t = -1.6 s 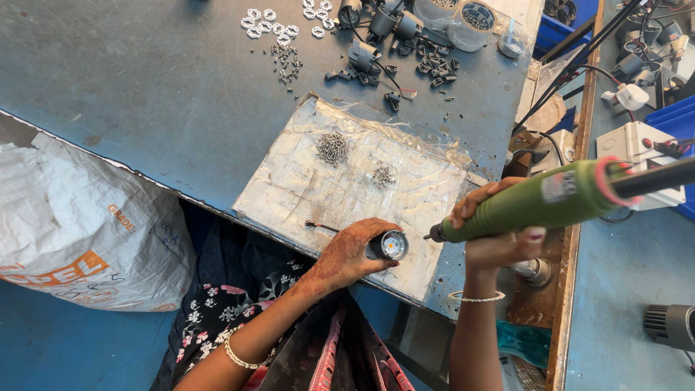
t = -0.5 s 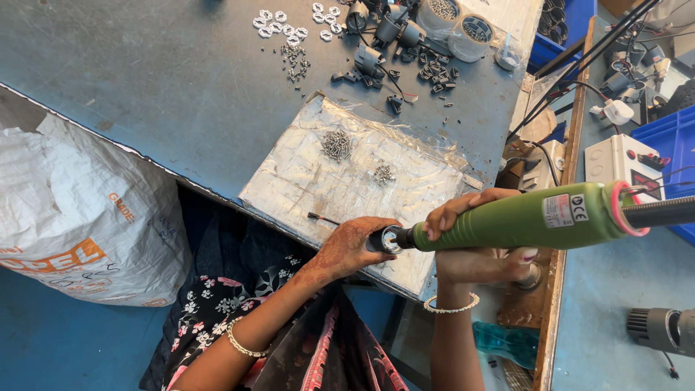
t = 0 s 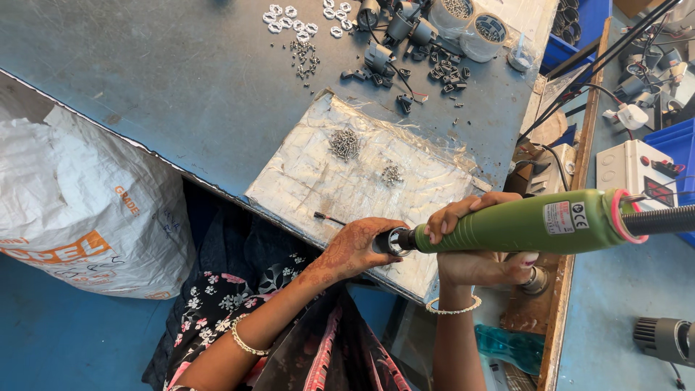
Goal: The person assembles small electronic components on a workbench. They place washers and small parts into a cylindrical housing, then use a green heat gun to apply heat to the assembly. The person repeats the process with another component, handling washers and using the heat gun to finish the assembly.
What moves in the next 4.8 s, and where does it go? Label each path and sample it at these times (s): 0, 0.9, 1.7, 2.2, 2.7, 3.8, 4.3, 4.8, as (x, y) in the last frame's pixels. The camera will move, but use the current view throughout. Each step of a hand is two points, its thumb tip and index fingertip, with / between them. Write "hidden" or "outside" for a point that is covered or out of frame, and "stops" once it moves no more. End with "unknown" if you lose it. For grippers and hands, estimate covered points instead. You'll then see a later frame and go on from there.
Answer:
green electric screwdriver: (527, 225) (516, 238) outside stops
gray cylindrical LED housing with cable: (392, 241) (392, 242) (403, 249) (415, 267) (389, 248) (389, 241) stops
left hand: (400, 264)/(407, 232) (401, 264)/(407, 229) (405, 265)/(416, 231) (401, 279)/(431, 249) (377, 265)/(384, 218) (394, 268)/(401, 209) (396, 274)/(401, 220) (397, 268)/(398, 228)
right hand: (537, 272)/(477, 210) (445, 215)/(465, 209) (523, 273)/(533, 271) (438, 254)/(415, 244) (382, 258)/(397, 227) (402, 258)/(396, 235) (403, 245)/(402, 238) (412, 240)/(408, 232)

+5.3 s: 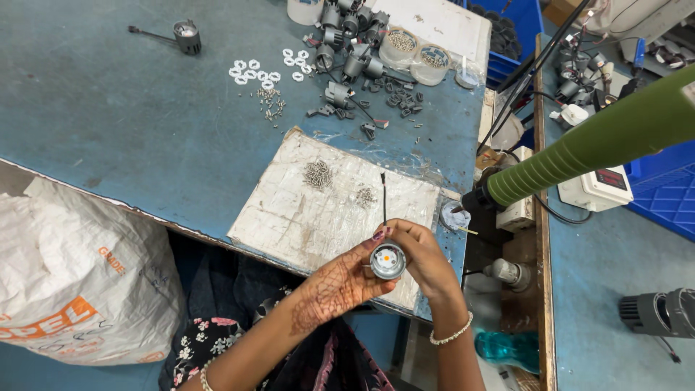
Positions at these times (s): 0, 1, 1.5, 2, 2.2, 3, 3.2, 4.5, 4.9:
gray cylindrical LED housing with cable: (387, 261) (367, 242) stops
small gray plastic clip: hidden hidden hidden hidden hidden (413, 188) (425, 226) (373, 242) (373, 245)
left hand: (372, 241)/(389, 249) (383, 262)/(375, 230) (373, 263)/(375, 230) (379, 259)/(373, 227) (378, 264)/(375, 231) (374, 273)/(377, 233) (373, 271)/(376, 229) stops
right hand: (390, 228)/(380, 235) (384, 253)/(386, 240) (380, 274)/(379, 266) (387, 272)/(385, 265) (400, 201)/(400, 195) (422, 192)/(409, 179) (434, 228)/(419, 222) (380, 258)/(380, 248) (378, 261)/(376, 248)

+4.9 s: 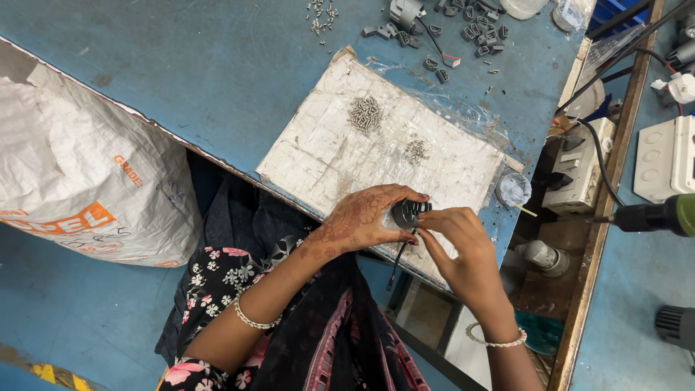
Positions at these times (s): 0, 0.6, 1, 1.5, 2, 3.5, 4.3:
left hand: (418, 245)/(425, 200) (414, 236)/(425, 206) (416, 238)/(419, 227) (418, 237)/(415, 229) (416, 239)/(414, 228) (415, 239)/(413, 228) (421, 236)/(418, 223)
right hand: (420, 236)/(422, 222) (429, 231)/(423, 224) (436, 228)/(434, 221) (379, 131)/(380, 124) (384, 137)/(387, 128) (429, 228)/(427, 229) (434, 218)/(430, 218)

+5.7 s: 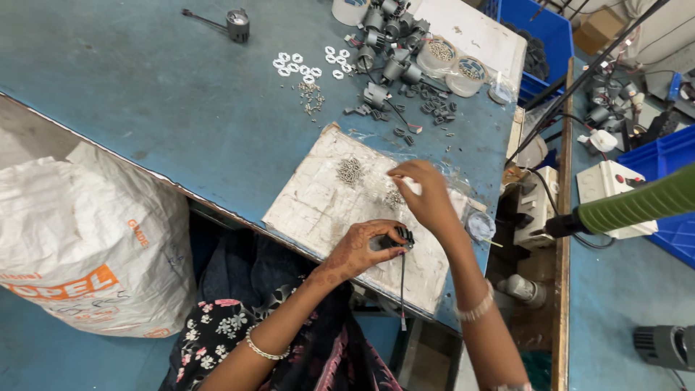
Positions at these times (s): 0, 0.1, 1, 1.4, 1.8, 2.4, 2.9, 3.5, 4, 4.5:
green electric screwdriver: (634, 204) (634, 204) (634, 204) (634, 204) (634, 204) (634, 204) (583, 181) (505, 185) (490, 185) (503, 190)
right hand: (394, 180)/(391, 173) (374, 172)/(371, 167) (413, 221)/(410, 223) (413, 243)/(410, 245) (407, 240)/(417, 242) (635, 214)/(638, 210) (674, 152)/(614, 129) (543, 219)/(490, 189) (534, 217)/(480, 193) (547, 229)/(489, 197)

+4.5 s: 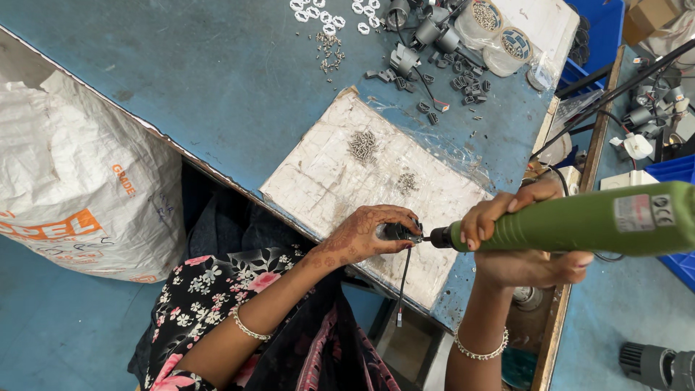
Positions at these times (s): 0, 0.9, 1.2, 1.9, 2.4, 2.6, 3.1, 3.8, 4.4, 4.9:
green electric screwdriver: (570, 225) (571, 230) (585, 229) (569, 218) (561, 223) (556, 227) (581, 235) (578, 236) (575, 239) (587, 233)
right hand: (593, 266)/(525, 213) (580, 274)/(505, 217) (600, 270)/(522, 209) (575, 261)/(503, 203) (570, 266)/(490, 212) (562, 258)/(484, 213) (589, 268)/(505, 211) (580, 264)/(510, 208) (564, 268)/(501, 212) (594, 269)/(518, 206)

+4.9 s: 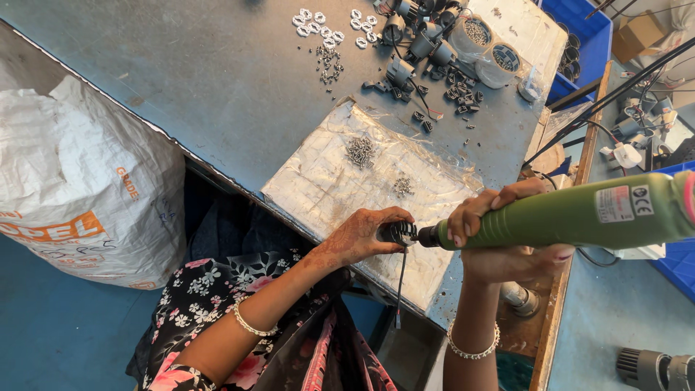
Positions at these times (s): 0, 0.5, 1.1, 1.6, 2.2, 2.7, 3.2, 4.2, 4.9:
green electric screwdriver: (559, 216) (543, 213) (530, 223) (547, 218) (555, 222) (554, 229) (556, 238) (551, 224) (532, 204)
right hand: (576, 260)/(505, 204) (554, 252)/(491, 206) (465, 222)/(476, 210) (486, 217)/(496, 204) (490, 221)/(500, 209) (483, 223)/(493, 212) (478, 229)/(491, 222) (478, 233)/(487, 218) (467, 218)/(472, 204)

